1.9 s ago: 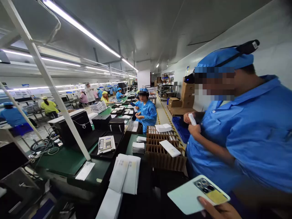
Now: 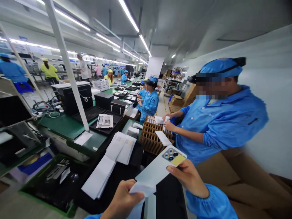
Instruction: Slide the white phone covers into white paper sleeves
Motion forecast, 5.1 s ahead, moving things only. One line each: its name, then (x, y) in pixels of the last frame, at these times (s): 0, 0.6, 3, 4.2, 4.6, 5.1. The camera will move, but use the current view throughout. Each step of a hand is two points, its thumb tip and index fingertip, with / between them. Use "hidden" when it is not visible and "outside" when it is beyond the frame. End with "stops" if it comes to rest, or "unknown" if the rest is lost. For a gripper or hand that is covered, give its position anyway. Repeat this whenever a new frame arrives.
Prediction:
white phone cover with yellow patch: (161, 167) (160, 162) (142, 189) (127, 149) (134, 152) hidden
white paper sleeve: (139, 198) (137, 197) (142, 190) (127, 149) (134, 152) hidden
stack of sleeved phone covers: (127, 150) (127, 150) (127, 150) (124, 148) (131, 149) (123, 170)
right hand: (167, 166)/(160, 159) (166, 165)/(164, 160) (145, 173)/(148, 173) (125, 148)/(127, 146) (130, 152)/(133, 147) (121, 178)/(126, 165)

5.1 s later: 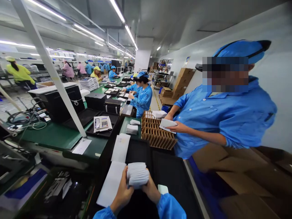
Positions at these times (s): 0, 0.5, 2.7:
stack of sleeved phone covers: (137, 175) (137, 149) (138, 153)
stack of sleeved phone covers: (120, 148) (120, 148) (134, 178)
left hand: (132, 187)/(130, 167) (124, 174)/(122, 164) (134, 186)/(132, 175)
right hand: (138, 184)/(139, 169) (137, 147)/(138, 145) (130, 188)/(131, 174)

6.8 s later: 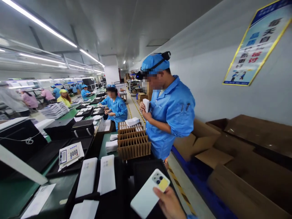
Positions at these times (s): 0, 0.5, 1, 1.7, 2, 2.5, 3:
white phone cover with yellow patch: (150, 193) (173, 183) (193, 173) (125, 207) outside outside (106, 208)
white paper sleeve: hidden hidden (152, 209) outside outside outside outside

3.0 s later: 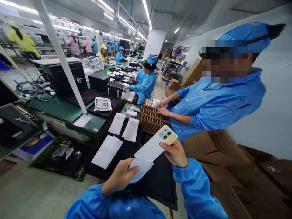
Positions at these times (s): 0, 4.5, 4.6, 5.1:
white phone cover with yellow patch: (155, 145) hidden (141, 153) (144, 125)
white paper sleeve: (140, 169) hidden (141, 153) (144, 125)
left hand: (138, 166)/(141, 167) (121, 142)/(136, 143) (117, 141)/(132, 141) (106, 154)/(103, 148)

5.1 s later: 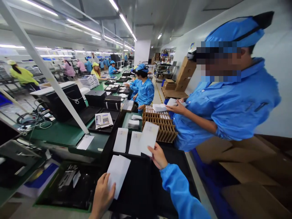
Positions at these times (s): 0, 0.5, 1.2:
white phone cover with yellow patch: (149, 139) (142, 140) (135, 143)
white paper sleeve: (149, 139) (142, 140) (135, 143)
stack of empty white paper sleeves: (117, 175) (117, 175) (115, 169)
left hand: (114, 182)/(110, 173) (118, 180)/(115, 171) (117, 181)/(113, 168)

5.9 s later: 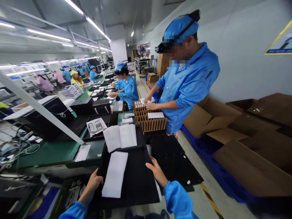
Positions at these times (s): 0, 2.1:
stack of empty white paper sleeves: (115, 174) (121, 167)
left hand: (102, 181)/(106, 169) (125, 169)/(116, 160)

